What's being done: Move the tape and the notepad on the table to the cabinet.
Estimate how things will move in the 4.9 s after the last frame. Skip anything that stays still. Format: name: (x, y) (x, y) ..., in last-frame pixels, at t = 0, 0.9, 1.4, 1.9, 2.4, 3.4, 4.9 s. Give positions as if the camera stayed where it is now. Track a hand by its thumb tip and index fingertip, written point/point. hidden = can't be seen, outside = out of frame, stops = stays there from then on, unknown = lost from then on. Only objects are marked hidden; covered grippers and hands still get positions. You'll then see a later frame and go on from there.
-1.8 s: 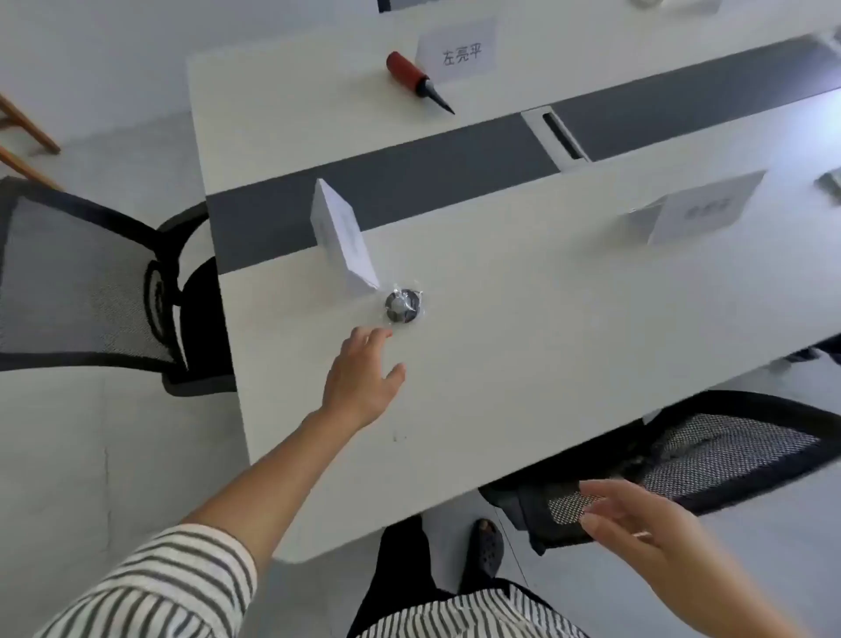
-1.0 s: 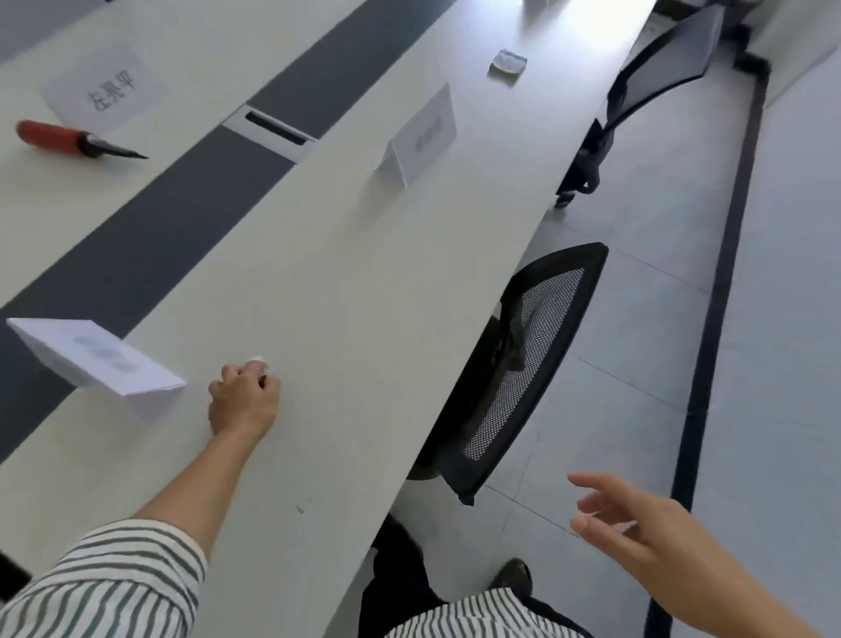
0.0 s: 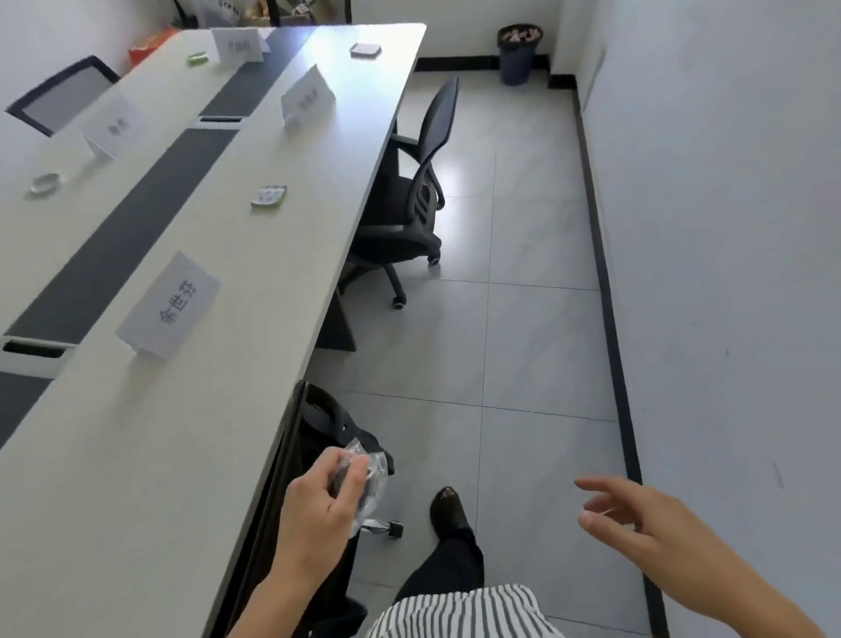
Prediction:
black tape roll in clear wrap: (361, 481) (364, 204) (275, 218) (224, 233) (219, 215) (437, 100) (431, 6)
small white patterned notepad: (268, 196) (268, 196) (268, 196) (268, 196) (266, 180) (553, 108) outside
left hand: (366, 455)/(363, 483) (366, 180)/(370, 184) (271, 193)/(271, 197) (213, 216)/(218, 215) (204, 194)/(210, 196) (442, 77)/(445, 81) outside
right hand: (578, 520)/(568, 490) (482, 149)/(475, 145) (335, 143)/(329, 145) (253, 201)/(250, 186) (248, 171)/(251, 174) (536, 94)/(532, 99) outside

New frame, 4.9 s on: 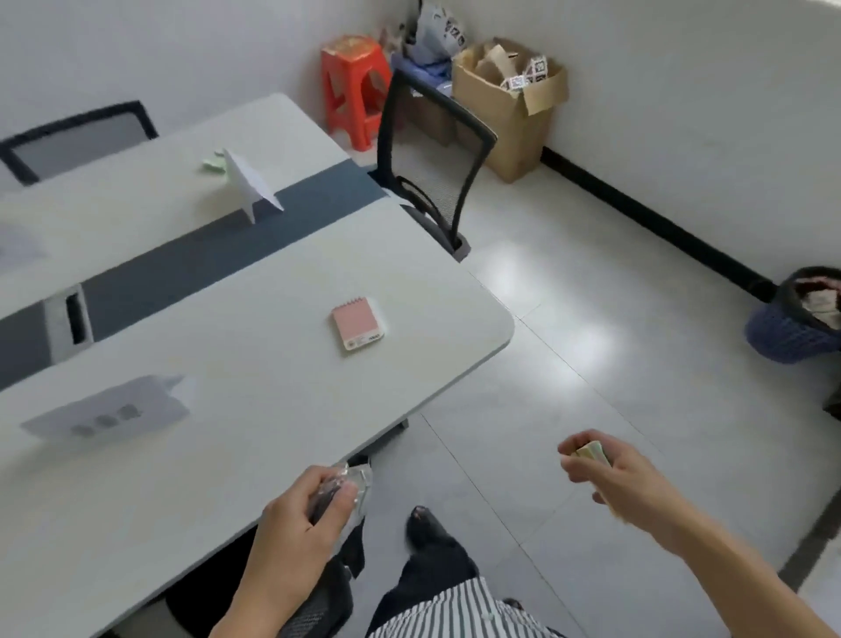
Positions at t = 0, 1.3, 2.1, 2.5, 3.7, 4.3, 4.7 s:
black tape roll in clear wrap: (342, 499) (276, 414) (296, 442) outside hidden hidden hidden
small white patterned notepad: (593, 456) (351, 322) (374, 328) (358, 417) outside hidden hidden
pink spiral notepad: (357, 324) (357, 324) (398, 314) (383, 385) outside hidden hidden
left hand: (358, 489)/(354, 487) (281, 399)/(283, 406) (292, 422)/(299, 438) (288, 628)/(311, 635) unknown
right hand: (561, 464)/(557, 460) (359, 315)/(317, 313) (350, 321)/(358, 316) (294, 432)/(333, 405) outside unknown

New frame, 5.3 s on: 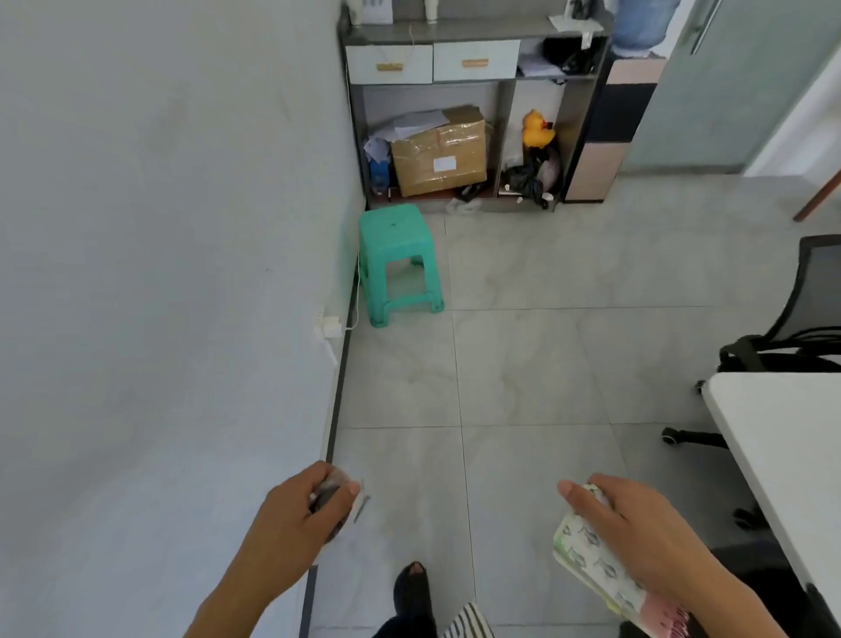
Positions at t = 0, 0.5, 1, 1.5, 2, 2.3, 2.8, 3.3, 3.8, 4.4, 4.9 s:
black tape roll in clear wrap: (336, 501) (440, 246) (435, 149) (452, 70) (464, 36) (445, 31) (455, 6) (454, 16) stops
small white patterned notepad: (595, 558) (582, 289) (543, 154) (534, 83) (531, 44) (506, 37) (497, 14) (480, 16) (467, 15) stops
pink spiral notepad: (661, 616) (612, 307) (565, 155) (549, 83) (545, 40) (519, 33) (506, 11) (483, 19) (465, 19) stops
left hand: (352, 479)/(335, 504) (452, 238)/(439, 248) (442, 143)/(432, 151) (460, 64)/(451, 71) (469, 33)/(466, 36) (450, 29)/(447, 32) (457, 4)/(455, 2) (458, 18)/(456, 16) (454, 25)/(454, 22) (456, 19)/(457, 17) (496, 21)/(498, 24)
right hand: (559, 477)/(604, 519) (571, 254)/(593, 282) (528, 135)/(546, 147) (526, 70)/(538, 81) (520, 30)/(530, 41) (496, 25)/(505, 36) (492, 2)/(496, 15) (483, 4)/(482, 8) (464, 18)/(466, 22) (472, 16)/(475, 17) (521, 26)/(522, 31)

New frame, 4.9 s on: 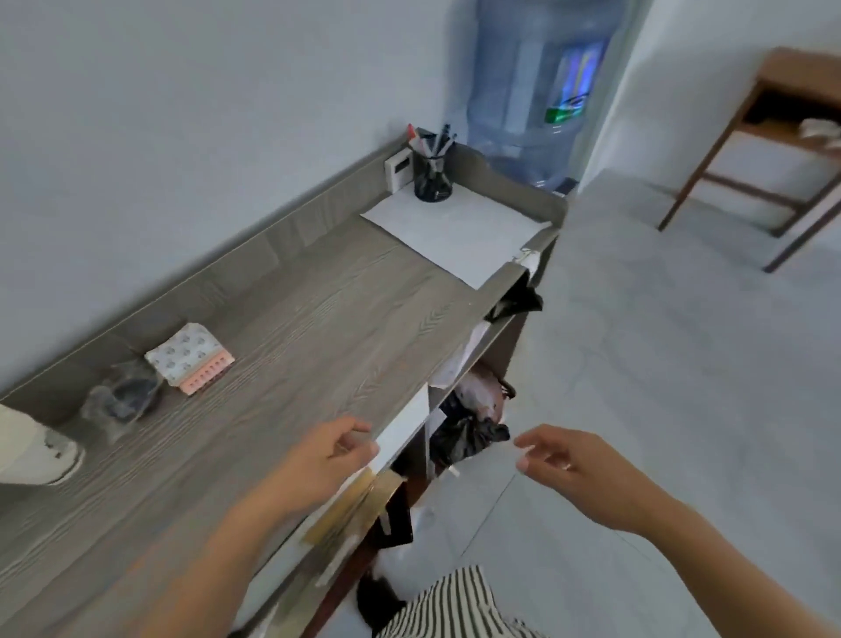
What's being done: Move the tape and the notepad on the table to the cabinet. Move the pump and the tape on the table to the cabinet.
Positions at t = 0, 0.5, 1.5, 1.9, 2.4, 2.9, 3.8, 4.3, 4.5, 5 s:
left hand: (378, 442)/(379, 430) (632, 411)/(640, 411) outside outside outside outside outside outside outside outside
right hand: (518, 459)/(511, 448) outside/(838, 523) outside outside outside outside outside outside outside outside

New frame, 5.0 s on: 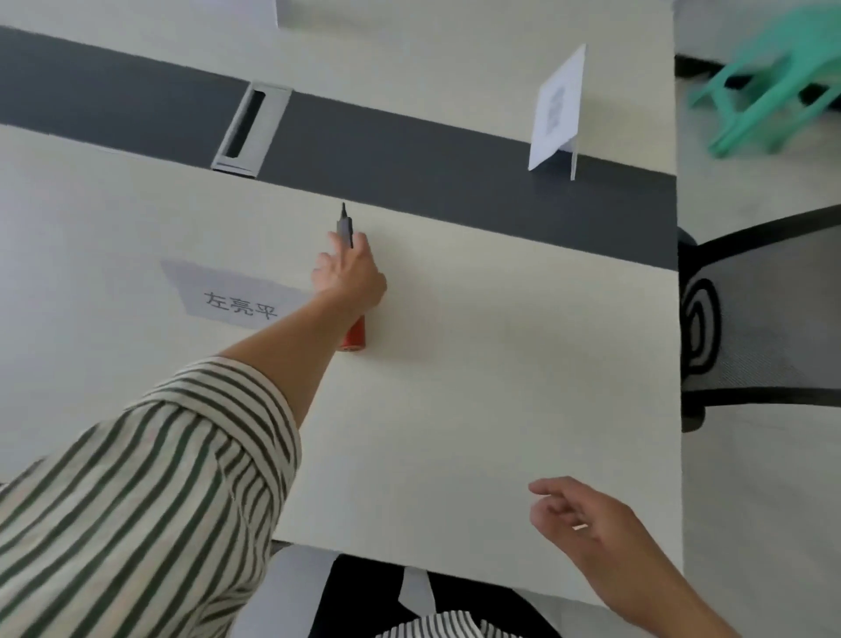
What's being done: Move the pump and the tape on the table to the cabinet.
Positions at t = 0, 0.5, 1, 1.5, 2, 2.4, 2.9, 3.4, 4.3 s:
red hand pump with black nozzle: (350, 296) (402, 345) (239, 524) outside outside outside outside outside outside
left hand: (367, 275)/(359, 249) (424, 327)/(425, 289) (259, 482)/(209, 396) outside unknown
right hand: (532, 514)/(523, 498) (553, 473)/(542, 455) (473, 541)/(461, 519) outside outside outside outside outside outside

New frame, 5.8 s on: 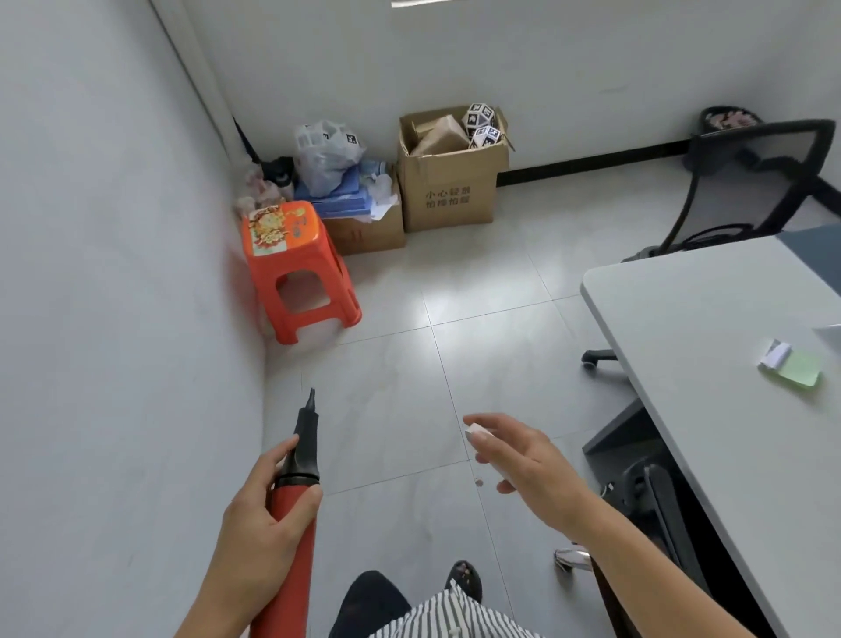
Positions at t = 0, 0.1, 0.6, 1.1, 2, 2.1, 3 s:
red hand pump with black nozzle: (292, 526) (320, 465) (439, 232) (636, 204) (698, 193) (696, 191) (678, 165)
white tape roll: (478, 434) (493, 391) (581, 290) (750, 307) (767, 359) (764, 357) (745, 273)
green sticky note pad: (791, 364) (791, 364) (791, 364) (791, 364) (779, 359) (776, 357) (748, 271)
left hand: (322, 492)/(311, 439) (351, 444)/(342, 395) (465, 236)/(478, 200) (660, 218)/(690, 185) (714, 212)/(750, 188) (712, 210)/(747, 188) (697, 179)/(731, 163)
right hand: (476, 433)/(460, 417) (487, 384)/(472, 373) (588, 262)/(582, 263) (779, 288)/(769, 289) (770, 335)/(802, 366) (775, 336)/(805, 363) (795, 258)/(779, 264)

